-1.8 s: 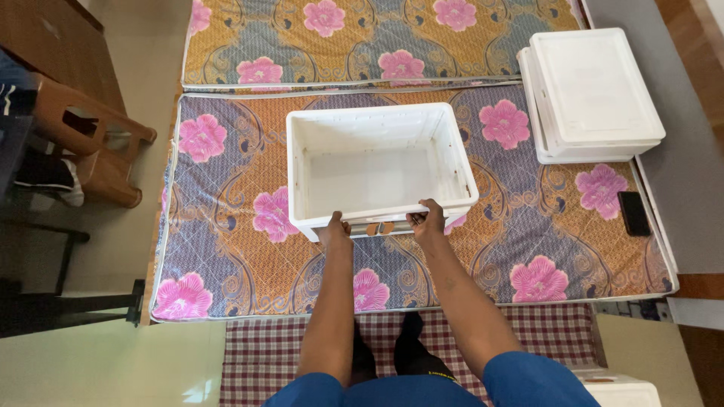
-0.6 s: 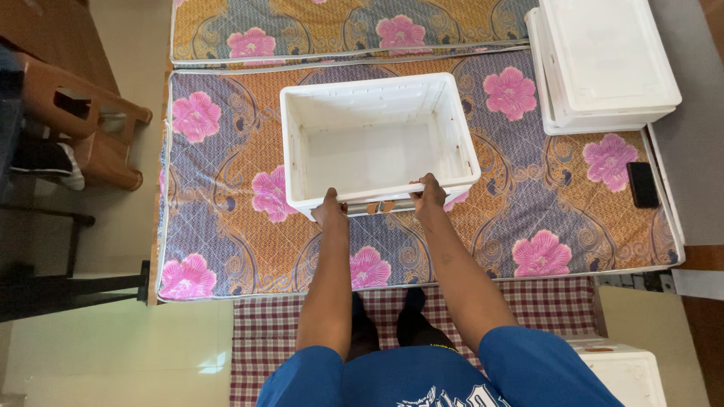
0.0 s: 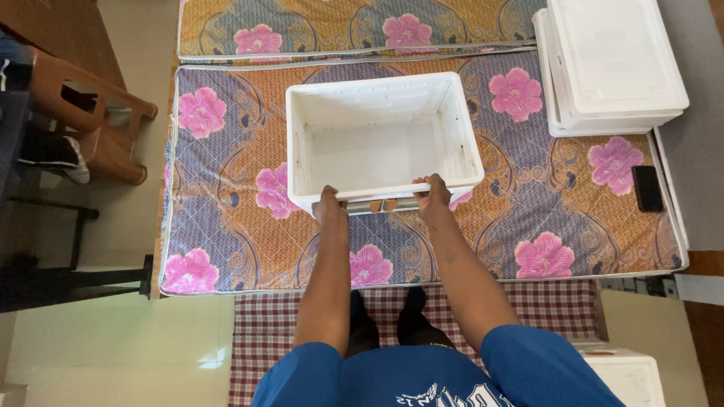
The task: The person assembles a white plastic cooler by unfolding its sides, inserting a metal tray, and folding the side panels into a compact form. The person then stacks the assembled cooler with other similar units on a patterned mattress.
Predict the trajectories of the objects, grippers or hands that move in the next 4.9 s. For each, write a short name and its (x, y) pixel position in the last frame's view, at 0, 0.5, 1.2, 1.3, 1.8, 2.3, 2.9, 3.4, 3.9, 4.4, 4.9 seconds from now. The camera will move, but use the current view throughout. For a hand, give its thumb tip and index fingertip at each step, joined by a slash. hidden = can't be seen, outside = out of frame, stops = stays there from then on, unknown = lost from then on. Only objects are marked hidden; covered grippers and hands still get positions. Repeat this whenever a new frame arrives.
left hand: (334, 189)/(329, 191) (331, 183)/(328, 188) (304, 190)/(284, 187) (304, 193)/(283, 187) (308, 199)/(287, 187) (307, 198)/(287, 185) (308, 200)/(287, 188) (306, 197)/(288, 187) (303, 188)/(293, 180) (310, 196)/(292, 181) (309, 194)/(288, 182)
right hand: (429, 176)/(428, 177) (430, 174)/(428, 176) (481, 167)/(483, 164) (474, 167)/(480, 163) (469, 173)/(484, 162) (467, 176)/(481, 163) (466, 181)/(483, 165) (468, 175)/(482, 163) (476, 163)/(481, 154) (469, 173)/(476, 150) (466, 175)/(476, 152)

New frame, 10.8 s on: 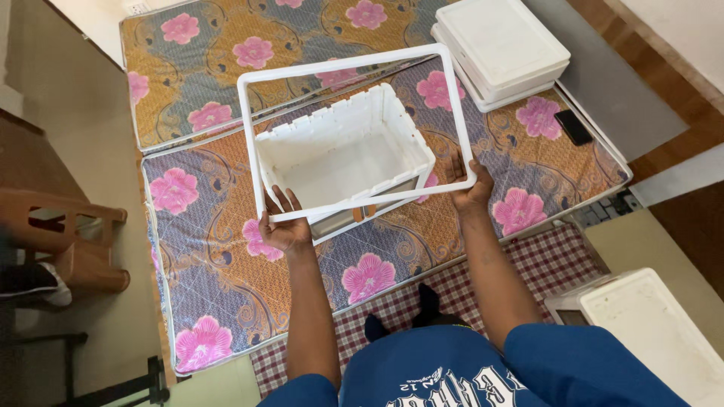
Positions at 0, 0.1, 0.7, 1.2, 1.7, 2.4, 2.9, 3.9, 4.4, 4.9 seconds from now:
white rectangular plastic rim frame: (355, 132) (357, 131) (386, 134) (463, 124) (508, 102) (508, 73) (501, 37) (529, 0) outside (509, 3)
left hand: (265, 212)/(262, 196) (262, 210)/(260, 193) (277, 190)/(276, 175) (440, 176)/(421, 161) (529, 203)/(507, 184) (489, 180)/(479, 162) (482, 136)/(471, 118) (499, 100)/(489, 85) (509, 86)/(493, 75) (497, 85)/(486, 79)
right hand: (474, 163)/(467, 150) (476, 163)/(466, 148) (502, 162)/(493, 151) (573, 183)/(570, 168) (591, 191)/(596, 178) (619, 150)/(623, 139) (617, 108)/(613, 103) (614, 58)/(614, 55) (609, 33)/(606, 28) (582, 45)/(580, 42)

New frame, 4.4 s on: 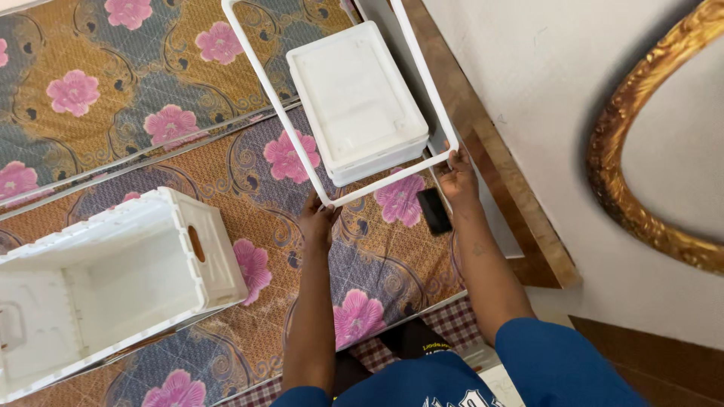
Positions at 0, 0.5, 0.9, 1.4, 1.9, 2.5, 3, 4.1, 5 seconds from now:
white rectangular plastic rim frame: (342, 75) (358, 82) (352, 84) (359, 103) (357, 101) (367, 106) stops
left hand: (330, 207)/(317, 188) (334, 191)/(325, 179) (330, 185)/(323, 175) (333, 184)/(326, 176) (333, 182)/(325, 176) (317, 179)/(316, 176) (283, 190)/(292, 168) outside outside
right hand: (453, 152)/(454, 142) (443, 144)/(445, 136) (430, 143)/(434, 135) (428, 144)/(431, 138) (425, 147)/(430, 140) (423, 145)/(424, 141) (434, 117)/(419, 117) (277, 240)/(266, 226) (140, 389)/(158, 335)

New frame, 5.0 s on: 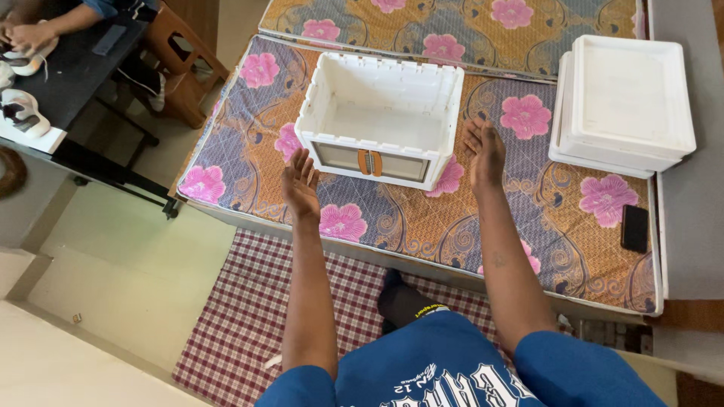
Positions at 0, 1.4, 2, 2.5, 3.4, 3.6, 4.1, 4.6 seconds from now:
left hand: (286, 166)/(295, 148) (293, 107)/(304, 102) (293, 93)/(309, 91) (295, 94)/(314, 93) (296, 90)/(308, 88) (299, 89)/(312, 86) (308, 91)/(318, 89) (312, 110)/(315, 104)
right hand: (489, 124)/(476, 118) (460, 111)/(455, 112) (436, 117)/(438, 116) (428, 112)/(429, 112) (434, 95)/(435, 96) (436, 98)/(438, 96) (429, 104)/(437, 100) (395, 128)/(404, 116)

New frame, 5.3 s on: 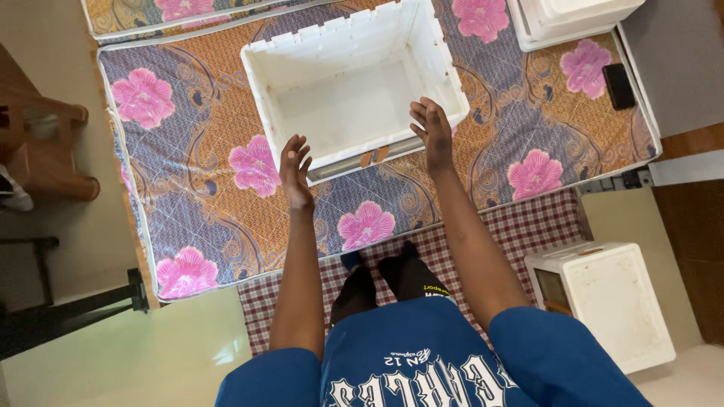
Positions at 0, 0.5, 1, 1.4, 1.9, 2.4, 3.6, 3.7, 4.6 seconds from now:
white folding box with brown-handled doors: (354, 93) (354, 93) (354, 93) (354, 93) (365, 104) (370, 112) (362, 127) stops
left hand: (293, 154)/(295, 136) (298, 191)/(297, 163) (285, 240)/(289, 213) (278, 219)/(285, 200) (296, 178)/(286, 170) (287, 176)/(282, 168) (304, 177)/(295, 169) (330, 172)/(323, 161) (337, 157)/(333, 147)
right hand: (435, 107)/(423, 99) (467, 127)/(446, 113) (453, 166)/(434, 149) (407, 162)/(407, 148) (393, 157)/(394, 149) (395, 158)/(395, 150) (401, 158)/(391, 136) (404, 159)/(392, 136) (411, 152)/(403, 129)

